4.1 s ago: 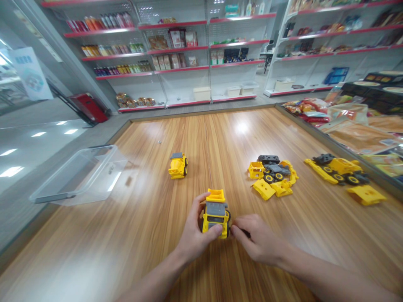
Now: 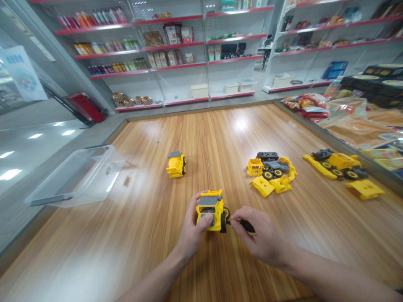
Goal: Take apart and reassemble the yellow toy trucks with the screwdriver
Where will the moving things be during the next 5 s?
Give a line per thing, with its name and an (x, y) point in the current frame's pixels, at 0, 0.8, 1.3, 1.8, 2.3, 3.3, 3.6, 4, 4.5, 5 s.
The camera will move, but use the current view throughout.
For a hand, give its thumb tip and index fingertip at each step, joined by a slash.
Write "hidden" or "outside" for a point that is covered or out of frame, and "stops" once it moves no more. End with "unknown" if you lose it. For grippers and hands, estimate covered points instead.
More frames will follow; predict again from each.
yellow toy dump truck: (210, 211) (213, 212) (211, 212) (211, 212) (197, 197) (214, 208) (212, 214) (217, 231) stops
black screwdriver: (244, 224) (244, 231) (242, 227) (243, 226) (245, 223) (247, 216) (246, 220) (250, 223) (249, 224) (249, 228)
black and yellow toy wheel: (224, 222) (228, 227) (226, 226) (227, 224) (236, 210) stops
black and yellow toy wheel: hidden hidden hidden hidden hidden (231, 211) (225, 215) (226, 221) stops
black and yellow toy wheel: hidden hidden hidden hidden hidden (224, 229) (224, 236) (222, 248) stops
black toy truck chassis: hidden hidden hidden hidden (202, 204) (220, 219) (214, 225) (215, 232) stops
left hand: (211, 212)/(208, 195) (218, 224)/(207, 194) (217, 222)/(206, 194) (216, 219)/(206, 193) (184, 199)/(194, 187) (220, 224)/(211, 199) (216, 217)/(211, 201) (218, 214)/(222, 215) stops
right hand: (237, 223)/(233, 223) (235, 226)/(240, 240) (234, 227)/(236, 234) (229, 233)/(229, 219) (238, 220)/(237, 208) (235, 217)/(233, 216) (237, 221)/(230, 217) (238, 223)/(237, 222) (239, 225)/(238, 225) (240, 227)/(238, 231)

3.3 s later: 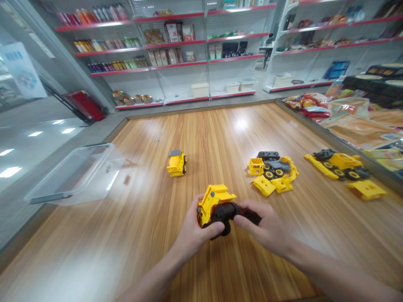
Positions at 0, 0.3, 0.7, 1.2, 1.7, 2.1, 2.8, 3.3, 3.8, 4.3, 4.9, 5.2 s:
yellow toy dump truck: (215, 207) (213, 214) (218, 230) (217, 230) (217, 231) (217, 229) (218, 231) (218, 226) stops
black screwdriver: (249, 216) (248, 220) (251, 223) (250, 224) (251, 228) (250, 224) (250, 230) (248, 231) (250, 227) (248, 226) (250, 226) (252, 223)
black and yellow toy wheel: (232, 211) (226, 215) (227, 220) (228, 218) (228, 220) (228, 221) (230, 225) (232, 223) (232, 222) stops
black and yellow toy wheel: (225, 229) (225, 236) (223, 248) (224, 246) (223, 249) (224, 249) (226, 252) (227, 248) stops
black toy truck chassis: (221, 218) (215, 225) (216, 232) (216, 231) (215, 232) (215, 232) (216, 235) (218, 233) stops
left hand: (221, 223)/(212, 199) (217, 217)/(212, 201) (219, 214)/(223, 215) (220, 212)/(222, 211) (220, 214)/(223, 211) (220, 218)/(220, 206) stops
right hand: (236, 217)/(234, 215) (238, 221)/(231, 217) (239, 223)/(239, 221) (240, 225)/(239, 224) (241, 227)/(239, 231) (236, 223)/(242, 229) (239, 231)/(242, 236) (238, 229)/(245, 242) (239, 225)/(242, 236) (233, 233)/(233, 216) (235, 230)/(235, 219) (243, 221)/(235, 216)

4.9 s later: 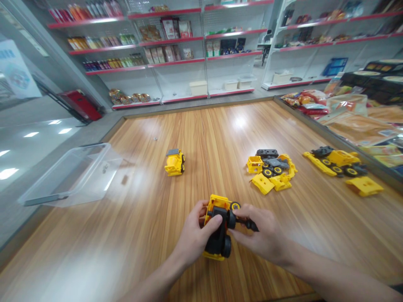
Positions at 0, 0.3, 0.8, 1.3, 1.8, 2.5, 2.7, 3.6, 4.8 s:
yellow toy dump truck: (217, 226) (216, 225) (214, 224) (215, 225) (216, 225) (204, 212) (204, 213) (210, 214) (215, 219)
black screwdriver: (248, 224) (251, 221) (250, 224) (248, 224) (248, 224) hidden hidden (244, 236) (246, 243)
black and yellow toy wheel: (227, 247) (226, 244) (225, 244) (226, 244) (226, 244) (216, 226) (216, 226) (225, 233) (227, 241)
black toy truck chassis: (217, 232) (216, 230) (216, 229) (216, 230) (216, 230) (204, 216) (204, 215) (212, 222) (215, 230)
left hand: (221, 216)/(220, 206) (221, 217)/(219, 204) (220, 215)/(218, 204) (220, 215)/(218, 204) (220, 216)/(218, 204) (205, 201)/(205, 199) (204, 200)/(205, 198) (212, 212)/(208, 199) (218, 222)/(212, 202)
right hand: (234, 229)/(234, 218) (242, 220)/(234, 215) (238, 223)/(233, 213) (233, 228)/(232, 214) (231, 228)/(232, 212) (237, 228)/(230, 216) (238, 226)/(232, 220) (233, 235)/(237, 245) (235, 241)/(243, 256)

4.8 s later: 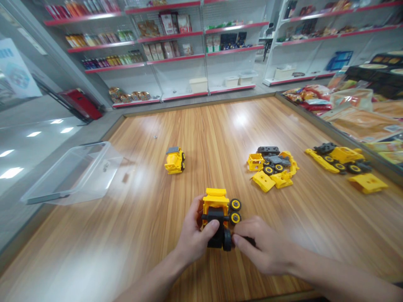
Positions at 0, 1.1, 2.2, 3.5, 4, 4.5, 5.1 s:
yellow toy dump truck: (215, 217) (213, 213) (211, 213) (205, 209) (205, 209) (209, 215) (211, 213)
black screwdriver: (246, 241) (243, 233) (245, 231) hidden (250, 212) (251, 210) (248, 214)
black and yellow toy wheel: (227, 239) (225, 231) (226, 230) (247, 208) (245, 214) hidden hidden
black toy truck chassis: (215, 227) (214, 221) (212, 220) (206, 213) (205, 213) (206, 216) (209, 216)
left hand: (218, 220)/(213, 200) (215, 209)/(211, 197) (213, 207)/(210, 198) (205, 199)/(204, 196) (204, 199)/(205, 196) (203, 200)/(210, 202) (204, 205)/(212, 200)
right hand: (235, 239)/(244, 254) (228, 242)/(228, 226) (237, 233)/(230, 223) (249, 213)/(247, 203) (250, 211)/(250, 211) (244, 208)/(242, 211) (245, 220)/(234, 209)

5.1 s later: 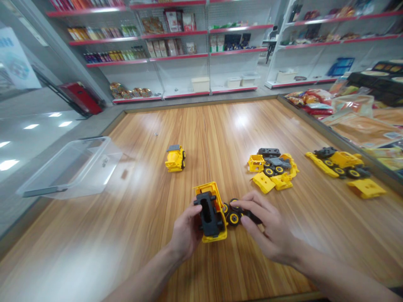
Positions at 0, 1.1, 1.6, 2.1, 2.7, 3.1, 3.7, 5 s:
yellow toy dump truck: (211, 212) (216, 221) (214, 219) (218, 224) (215, 226) (214, 229) (216, 221) (215, 222)
black screwdriver: (249, 215) (244, 211) (250, 217) (247, 214) (245, 221) (248, 222) (246, 206) (242, 203)
black toy truck chassis: (208, 215) (224, 223) (220, 220) (224, 225) (222, 228) (219, 231) (226, 222) (226, 222)
left hand: (204, 204)/(212, 200) (223, 217)/(222, 204) (216, 210)/(218, 201) (220, 215)/(223, 205) (215, 206)/(223, 206) (214, 207)/(225, 213) (218, 209)/(219, 202) (217, 208)/(220, 200)
right hand: (245, 220)/(235, 209) (241, 216)/(242, 206) (245, 221)/(247, 210) (242, 218)/(244, 208) (238, 223)/(236, 217) (240, 225)/(237, 220) (243, 208)/(237, 210) (243, 210)/(235, 205)

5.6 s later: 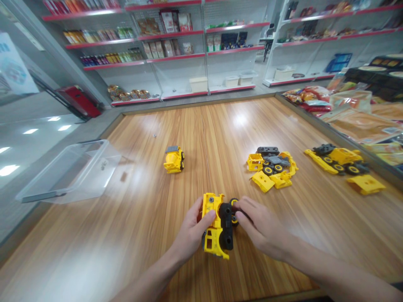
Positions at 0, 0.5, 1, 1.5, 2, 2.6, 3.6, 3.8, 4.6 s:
yellow toy dump truck: (215, 225) (217, 229) (213, 223) (214, 221) (212, 218) (205, 209) (209, 214) (211, 215) (216, 222)
black screwdriver: (239, 211) (244, 221) (247, 217) (246, 210) (244, 207) (229, 273) hidden hidden hidden
black toy truck chassis: (226, 226) (228, 230) (223, 224) (224, 222) (222, 219) (214, 210) (219, 215) (221, 215) (234, 223)
left hand: (216, 211)/(218, 206) (219, 215)/(220, 210) (214, 208)/(218, 203) (216, 209)/(216, 205) (215, 206)/(214, 204) (205, 199)/(206, 194) (211, 201)/(212, 202) (212, 202)/(214, 203) (213, 207)/(215, 202)
right hand: (238, 215)/(235, 219) (237, 222)/(238, 223) (240, 218)/(240, 223) (242, 211)/(241, 216) (245, 210)/(241, 208) (232, 284)/(231, 269) (243, 202)/(239, 201) (241, 204)/(237, 203) (230, 216)/(229, 215)

